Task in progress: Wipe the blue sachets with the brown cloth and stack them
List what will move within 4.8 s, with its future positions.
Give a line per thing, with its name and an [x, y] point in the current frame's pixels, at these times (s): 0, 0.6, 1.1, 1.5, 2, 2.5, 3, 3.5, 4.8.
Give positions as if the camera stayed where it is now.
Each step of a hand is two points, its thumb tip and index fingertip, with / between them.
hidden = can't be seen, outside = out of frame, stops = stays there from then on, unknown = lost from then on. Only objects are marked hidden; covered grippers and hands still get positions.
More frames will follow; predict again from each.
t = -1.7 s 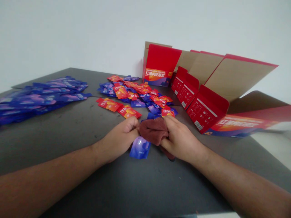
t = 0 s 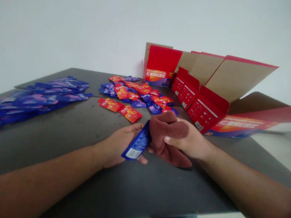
brown cloth: [168, 137] [165, 134] [150, 150] [150, 150] [158, 130] [154, 138] [147, 156] [153, 139] [148, 153]
blue sachet: [139, 143] [146, 142] [146, 134] [146, 135] [146, 146] [145, 148] [147, 134] [144, 145] [146, 133]
left hand: [149, 131]/[150, 133] [144, 131]/[140, 135] [144, 132]/[139, 137] [145, 134]/[140, 137] [146, 135]/[144, 137] [146, 136]/[141, 137] [145, 133]/[139, 136] [145, 131]/[139, 133] [144, 130]/[139, 134]
right hand: [161, 140]/[157, 130] [159, 132]/[155, 126] [160, 145]/[156, 142] [159, 145]/[155, 141] [164, 135]/[161, 130] [161, 141]/[158, 135] [157, 149]/[152, 144] [160, 142]/[157, 136] [158, 148]/[151, 143]

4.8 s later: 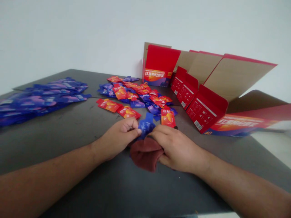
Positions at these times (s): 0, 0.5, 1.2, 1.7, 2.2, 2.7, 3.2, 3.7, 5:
brown cloth: [146, 153] [149, 141] [151, 139] [156, 130] [152, 139] [156, 130] [151, 139] [156, 130] [147, 149]
blue sachet: [144, 133] [141, 144] [141, 148] [141, 148] [139, 152] [141, 149] [139, 152] [140, 148] [142, 130]
right hand: [156, 148]/[150, 142] [160, 141]/[156, 136] [161, 140]/[159, 136] [163, 136]/[162, 132] [161, 140]/[160, 136] [163, 136]/[161, 131] [161, 140]/[160, 136] [163, 136]/[162, 132] [155, 148]/[150, 142]

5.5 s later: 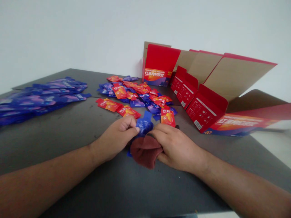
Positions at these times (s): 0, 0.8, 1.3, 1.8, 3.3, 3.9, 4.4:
brown cloth: [146, 151] [143, 160] [151, 139] [152, 137] [146, 154] [140, 170] [154, 132]
blue sachet: [142, 131] [141, 133] [139, 144] [139, 147] [143, 132] [142, 134] [141, 149]
left hand: [138, 129]/[132, 132] [139, 128]/[133, 132] [138, 128]/[132, 132] [140, 132]/[134, 135] [141, 129]/[134, 133] [140, 128]/[133, 132] [142, 135]/[136, 137]
right hand: [154, 148]/[150, 142] [152, 152]/[147, 145] [157, 142]/[155, 137] [160, 138]/[159, 133] [157, 150]/[151, 144] [148, 159]/[144, 151] [162, 134]/[160, 130]

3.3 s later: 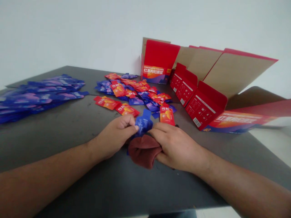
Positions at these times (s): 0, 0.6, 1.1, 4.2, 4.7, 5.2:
brown cloth: [144, 151] [138, 166] [153, 129] hidden hidden [153, 131]
blue sachet: [141, 130] [140, 131] [139, 146] outside outside outside
left hand: [139, 127]/[133, 131] [138, 125]/[131, 130] [140, 132]/[134, 134] outside [4, 131]/[8, 132] [67, 146]/[77, 138]
right hand: [155, 147]/[149, 141] [146, 156]/[142, 148] [161, 131]/[158, 127] unknown

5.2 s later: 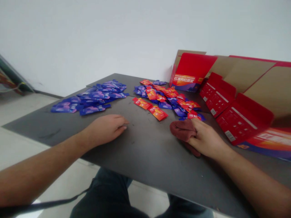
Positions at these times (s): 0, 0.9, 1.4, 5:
left hand: [125, 127]/[128, 125] [139, 86]/[138, 82] [150, 88]/[147, 84] [155, 78]/[153, 74]

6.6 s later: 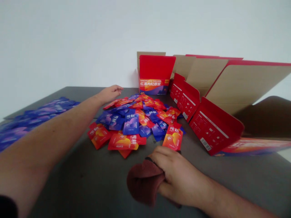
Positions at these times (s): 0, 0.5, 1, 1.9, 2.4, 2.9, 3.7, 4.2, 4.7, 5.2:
brown cloth: [145, 182] [146, 180] [145, 183] [145, 184] [146, 182] [147, 185] [152, 184] [137, 216] [146, 182] outside
blue sachet: [131, 124] [131, 124] [131, 124] [131, 124] [132, 122] [128, 120] [135, 181] [139, 168] [136, 193] [138, 170]
left hand: [121, 93]/[123, 90] [101, 106]/[102, 99] [113, 104]/[107, 97] [133, 119]/[126, 118] [137, 122]/[129, 109] [127, 119]/[125, 121] [133, 162]/[127, 167] [134, 168]/[127, 172] [135, 175]/[127, 174] [134, 170]/[127, 173]
right hand: [157, 180]/[151, 173] [159, 183]/[152, 176] [157, 182]/[153, 177] [158, 185]/[158, 183] [157, 185]/[155, 182] [159, 187]/[157, 185] [161, 180]/[159, 184] [147, 198]/[137, 189] [152, 185]/[143, 177] [147, 201]/[136, 195]

